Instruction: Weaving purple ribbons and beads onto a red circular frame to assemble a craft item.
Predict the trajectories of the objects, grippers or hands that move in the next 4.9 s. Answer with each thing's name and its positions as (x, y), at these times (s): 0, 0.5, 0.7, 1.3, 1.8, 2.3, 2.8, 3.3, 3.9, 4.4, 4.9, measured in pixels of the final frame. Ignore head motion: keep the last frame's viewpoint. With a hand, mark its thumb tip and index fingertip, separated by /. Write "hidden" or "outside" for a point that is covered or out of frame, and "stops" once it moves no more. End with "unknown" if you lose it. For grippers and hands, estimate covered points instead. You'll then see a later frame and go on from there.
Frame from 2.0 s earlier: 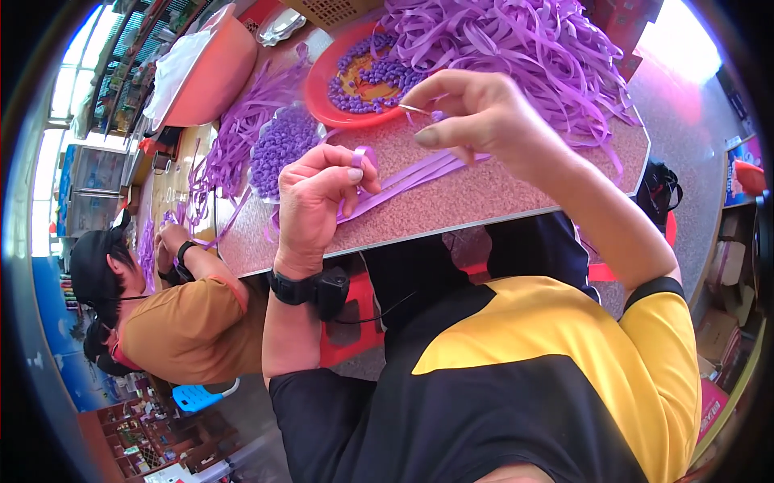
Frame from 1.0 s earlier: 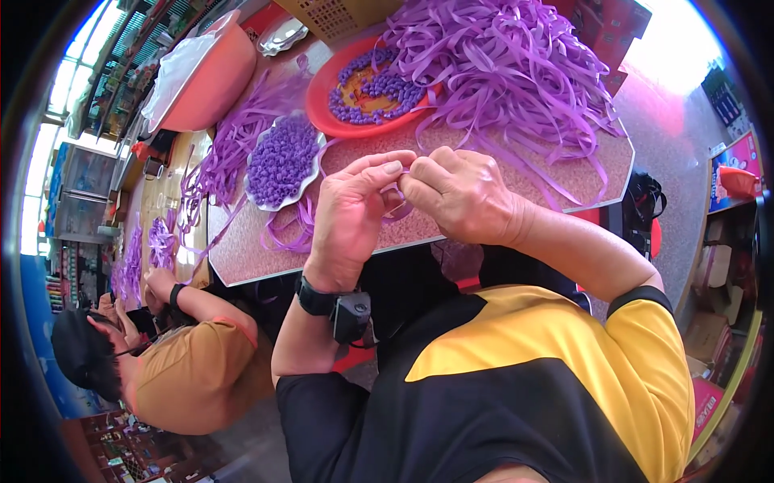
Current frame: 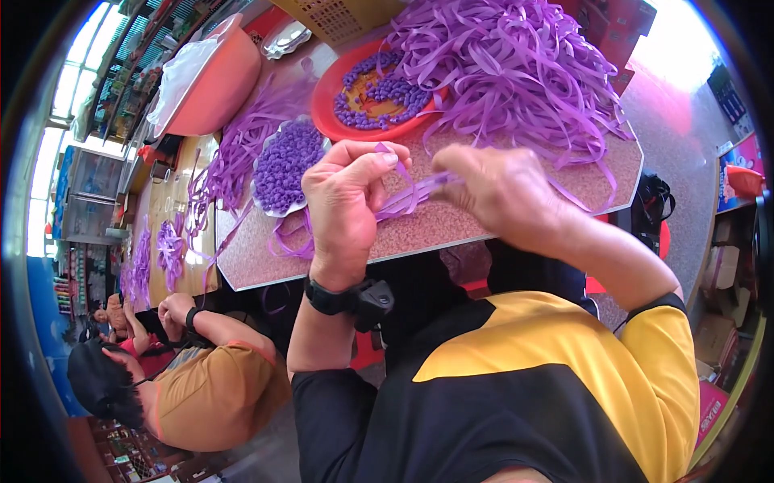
thin metal threading needle: hidden (427, 114) (431, 114) (436, 122) (440, 120) (440, 122) (439, 122) (441, 111) (442, 99) (462, 99) (480, 99)
purple ribbon strip: (404, 175) (412, 139) (419, 137) (427, 143) (428, 145) (429, 149) (428, 149) (430, 136) (437, 119) (448, 119) (392, 139)
left hand: (385, 157)/(389, 153) (406, 126)/(412, 122) (408, 121)/(410, 116) (411, 132)/(419, 128) (410, 129)/(422, 124) (415, 130)/(422, 128) (416, 132)/(421, 128) (431, 106)/(411, 78) (426, 106)/(424, 108) (457, 117)/(451, 111) (354, 166)/(350, 173)
right hand: (440, 187)/(441, 165) (456, 108)/(445, 105) (455, 109)/(445, 104) (459, 116)/(447, 111) (462, 116)/(449, 108) (466, 121)/(455, 109) (467, 121)/(454, 108) (474, 98)/(463, 86) (479, 93)/(472, 78) (470, 109)/(465, 99) (491, 95)/(479, 93)

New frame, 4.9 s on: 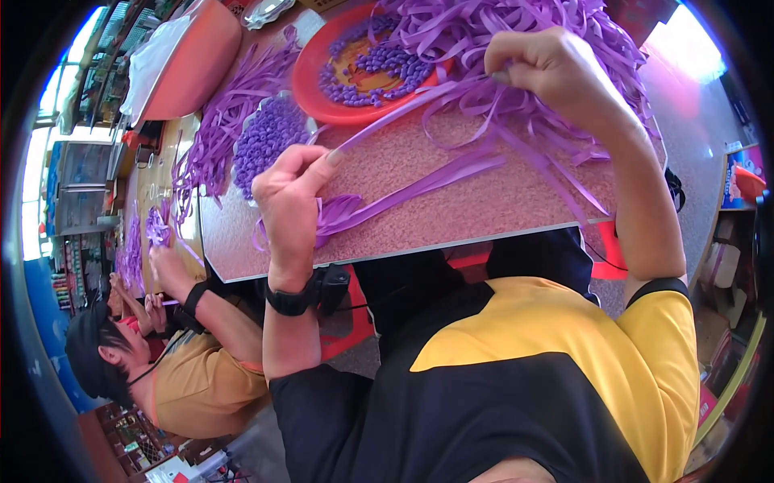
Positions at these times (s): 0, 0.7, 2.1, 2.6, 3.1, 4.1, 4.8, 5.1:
thin metal threading needle: (493, 76) (431, 137) (414, 44) (403, 52) (404, 66) (420, 82) (416, 82) (404, 86)
purple ribbon strip: (387, 120) (349, 158) (342, 209) hidden hidden hidden hidden hidden
small purple bead: hidden hidden hidden hidden (363, 69) (400, 85) (414, 87) hidden
left hand: (342, 152)/(338, 159) (304, 182)/(301, 185) (324, 159)/(325, 146) (379, 88)/(370, 85) (349, 69)/(361, 61) (393, 85)/(393, 75) (403, 103)/(395, 89) (285, 147)/(278, 136)
right hand: (507, 73)/(493, 70) (459, 132)/(456, 127) (436, 52)/(430, 54) (441, 60)/(434, 56) (440, 68)/(439, 67) (451, 81)/(442, 81) (427, 80)/(419, 75) (429, 84)/(427, 86)

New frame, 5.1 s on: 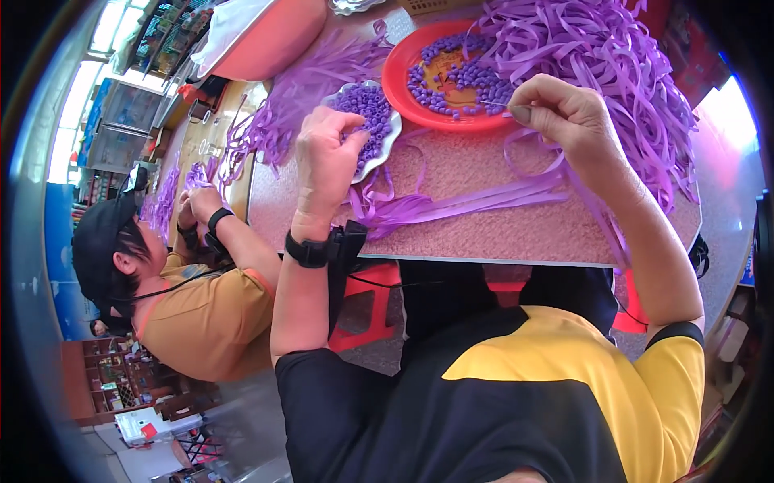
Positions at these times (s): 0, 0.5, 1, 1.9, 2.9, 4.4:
thin metal threading needle: (498, 106) (493, 116) (469, 125) (496, 120) hidden (523, 125)
small purple bead: hidden hidden (416, 122) (489, 127) (483, 123) hidden
left hand: (366, 133)/(361, 121) (364, 120)/(362, 118) (395, 115)/(412, 108) (470, 122)/(481, 117) (462, 125)/(475, 114) (504, 136)/(507, 132)
right hand: (520, 111)/(518, 112) (513, 124)/(512, 124) (514, 131)/(495, 121) (508, 120)/(504, 113) (514, 119)/(506, 112) (548, 127)/(541, 115)

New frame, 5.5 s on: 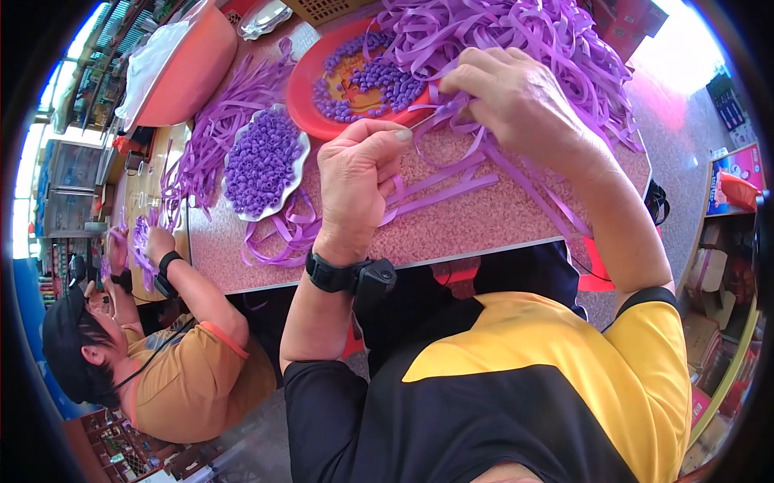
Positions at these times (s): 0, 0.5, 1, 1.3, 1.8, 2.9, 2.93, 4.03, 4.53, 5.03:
thin metal threading needle: (423, 122) (427, 127) (432, 133) (416, 142) (470, 67) (415, 106) (415, 106) (425, 106) (440, 111) (433, 123)
purple ribbon strip: (420, 139) (428, 129) (414, 149) (394, 156) (356, 131) (343, 174) (343, 173) hidden hidden hidden
small purple bead: hidden hidden hidden hidden hidden hidden hidden (414, 107) (430, 112) (424, 124)
left hand: (403, 134)/(403, 133) (423, 135)/(420, 126) (424, 145)/(412, 144) (424, 161)/(410, 153) (318, 172)/(315, 173) (361, 110)/(358, 107) (360, 108)/(357, 104) (403, 109)/(405, 100) (417, 116)/(413, 105) (423, 131)/(415, 119)
right hand: (467, 100)/(458, 89) (458, 121)/(448, 113) (453, 128)/(445, 120) (447, 136)/(440, 129) (494, 76)/(487, 71) (455, 113)/(438, 110) (454, 113)/(438, 110) (456, 110)/(446, 103) (460, 115)/(446, 109) (455, 126)/(443, 121)

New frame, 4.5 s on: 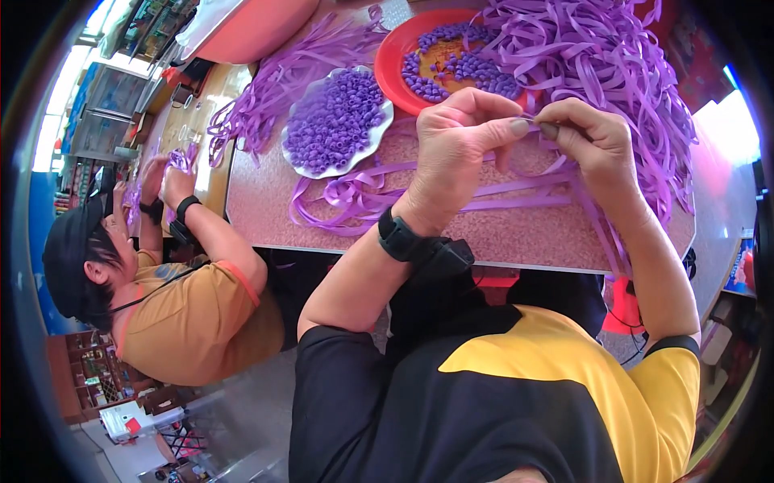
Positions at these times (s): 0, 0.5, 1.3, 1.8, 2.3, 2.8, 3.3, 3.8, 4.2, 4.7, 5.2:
thin metal threading needle: (535, 122) (527, 132) (522, 117) (521, 124) (498, 143) (498, 141) (504, 141) (522, 124) (542, 125) (558, 74) (560, 75)
purple ribbon strip: hidden hidden hidden hidden hidden (521, 192) (521, 192) (521, 192) (521, 192) (565, 182) (532, 168)
small purple bead: hidden hidden hidden hidden (462, 139) (480, 143) (493, 142) (507, 119) (533, 121) hidden hidden
left hand: (518, 121)/(515, 109) (522, 138)/(517, 124) (389, 141)/(371, 123) (383, 137)/(372, 125) (458, 142)/(459, 133) (479, 146)/(477, 136) (494, 145)/(490, 136) (503, 121)/(496, 114) (527, 130)/(524, 121) (546, 174)/(547, 167) (529, 131)/(534, 132)
right hand: (551, 132)/(540, 122) (546, 140)/(537, 132) (547, 129)/(544, 122) (549, 134)/(543, 128) (532, 151)/(515, 137) (533, 149)/(518, 133) (539, 148)/(522, 132) (551, 125)/(536, 112) (550, 127)/(538, 113) (573, 95)/(568, 89) (577, 92)/(571, 84)

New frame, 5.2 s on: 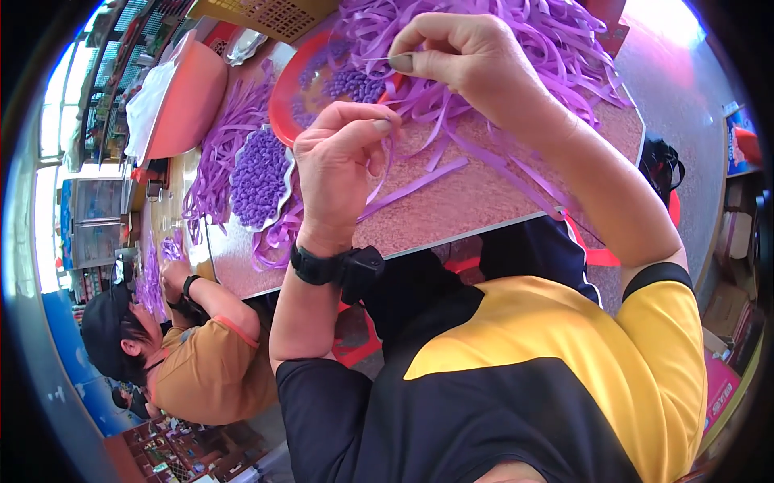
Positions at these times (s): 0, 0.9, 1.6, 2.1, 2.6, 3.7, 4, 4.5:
thin metal threading needle: (377, 58) (396, 105) hidden hidden (412, 66) (348, 121) (357, 123) (352, 131)
purple ribbon strip: (387, 157) (388, 140) (390, 117) (393, 115) (349, 117) (302, 184) (301, 176) hidden
left hand: (382, 122)/(388, 121) (380, 120)/(389, 111) (377, 123)/(381, 120) (390, 123)/(390, 115) (345, 136)/(343, 137) (289, 214)/(294, 216) (291, 216)/(285, 210) (340, 150)/(335, 133)
right hand: (402, 62)/(395, 58) (417, 96)/(407, 91) (421, 96)/(412, 88) (417, 103)/(409, 97) (436, 66)/(424, 61) (388, 117)/(366, 119) (387, 112)/(368, 112) (390, 113)/(368, 112)

